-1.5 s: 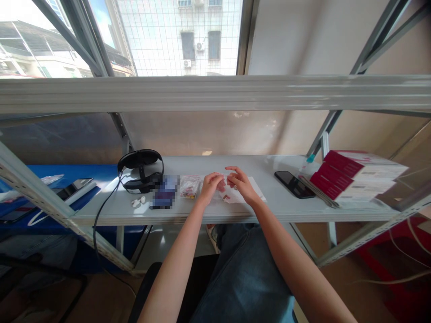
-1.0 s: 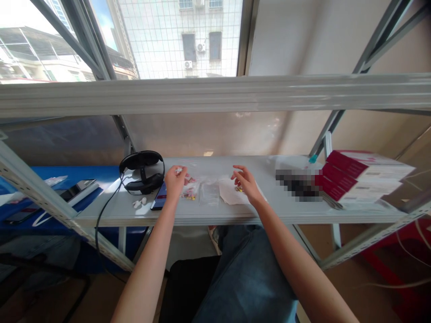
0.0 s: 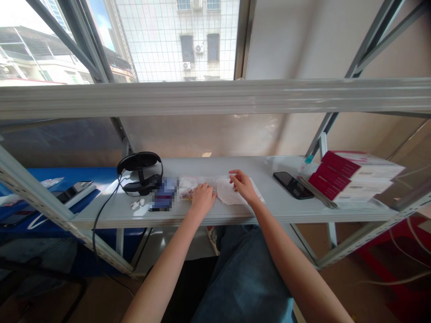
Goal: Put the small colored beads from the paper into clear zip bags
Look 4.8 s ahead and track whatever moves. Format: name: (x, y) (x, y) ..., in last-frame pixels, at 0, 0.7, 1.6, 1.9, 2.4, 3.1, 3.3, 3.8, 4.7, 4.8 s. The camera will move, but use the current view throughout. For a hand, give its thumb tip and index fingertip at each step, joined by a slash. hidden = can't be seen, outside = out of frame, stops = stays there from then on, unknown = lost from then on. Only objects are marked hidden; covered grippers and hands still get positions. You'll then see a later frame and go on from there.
clear zip bag: (209, 188) (210, 188) (218, 183) (216, 186) (225, 187) stops
left hand: (215, 193)/(214, 192) (211, 191)/(214, 185) (212, 182)/(209, 179) (201, 174)/(200, 171) (236, 196)/(233, 175) (235, 197)/(231, 176) (234, 197)/(231, 178) stops
right hand: (231, 176)/(229, 174) (230, 177)/(228, 177) (229, 179)/(226, 181) (227, 182)/(228, 187) (228, 180)/(231, 187) (230, 180)/(231, 187) (238, 182)/(236, 179) (241, 189)/(238, 184) (240, 189)/(238, 184) (236, 188)/(235, 183)

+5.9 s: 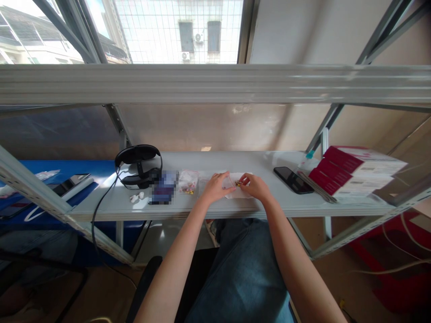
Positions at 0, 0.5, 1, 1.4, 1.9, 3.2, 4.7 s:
right hand: (242, 186)/(241, 183) (240, 187)/(238, 183) (236, 182)/(235, 177) (242, 181)/(242, 176) (241, 186)/(240, 181) (241, 179)/(238, 173) (234, 178)/(233, 172)

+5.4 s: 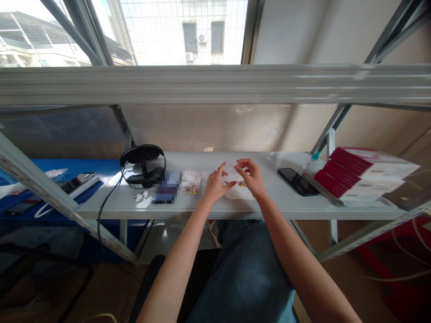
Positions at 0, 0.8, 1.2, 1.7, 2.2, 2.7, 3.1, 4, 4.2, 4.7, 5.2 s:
clear zip bag: (230, 175) (223, 174) (224, 175) (225, 178) (224, 182) (222, 185) (223, 185) (225, 177) (213, 171) (192, 177) (194, 179)
left hand: (235, 182)/(226, 163) (223, 171)/(216, 167) (219, 169)/(216, 167) (226, 175)/(225, 167) (224, 171)/(225, 169) (222, 172)/(213, 168) (224, 172)/(217, 168) (224, 172)/(215, 160) (210, 167)/(197, 156) (187, 171)/(182, 157) (198, 171)/(198, 162)
right hand: (237, 166)/(237, 162) (226, 170)/(228, 176) (228, 171)/(230, 177) (232, 167)/(229, 175) (229, 169)/(230, 176) (227, 172)/(231, 179) (226, 172)/(230, 179) (233, 164)/(227, 170) (230, 166)/(225, 169) (215, 182)/(216, 174) (216, 180)/(216, 178)

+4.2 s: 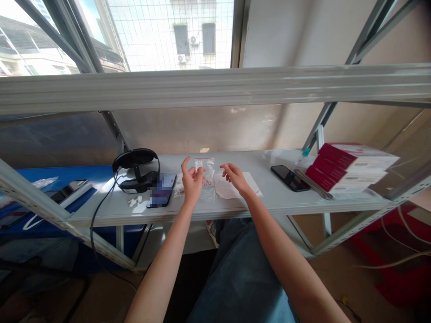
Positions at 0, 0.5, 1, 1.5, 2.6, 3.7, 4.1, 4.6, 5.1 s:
clear zip bag: (205, 173) (186, 180) (187, 182) stops
clear zip bag: (207, 191) (207, 191) (204, 189) (206, 188) (219, 180) (224, 185) stops
left hand: (203, 169)/(190, 158) (182, 174)/(176, 160) (193, 173)/(192, 164) (202, 177)/(203, 171) (228, 180)/(221, 168) (233, 191)/(228, 173) stops
right hand: (224, 167)/(220, 170) (210, 183)/(211, 175) (211, 181)/(211, 180) (210, 184)/(210, 181) (226, 175)/(227, 177) (239, 182)/(235, 177) stops

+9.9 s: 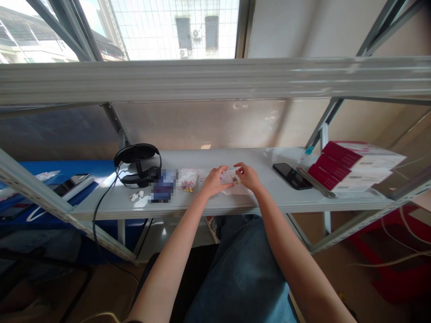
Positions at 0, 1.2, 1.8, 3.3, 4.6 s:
left hand: (233, 185)/(229, 168) (232, 184)/(228, 167) (232, 184)/(228, 167) (221, 167)/(219, 166) (223, 169)/(223, 171)
right hand: (238, 172)/(234, 167) (236, 180)/(230, 170) (237, 180)/(228, 174) (229, 169)/(230, 160) (229, 171)/(222, 163)

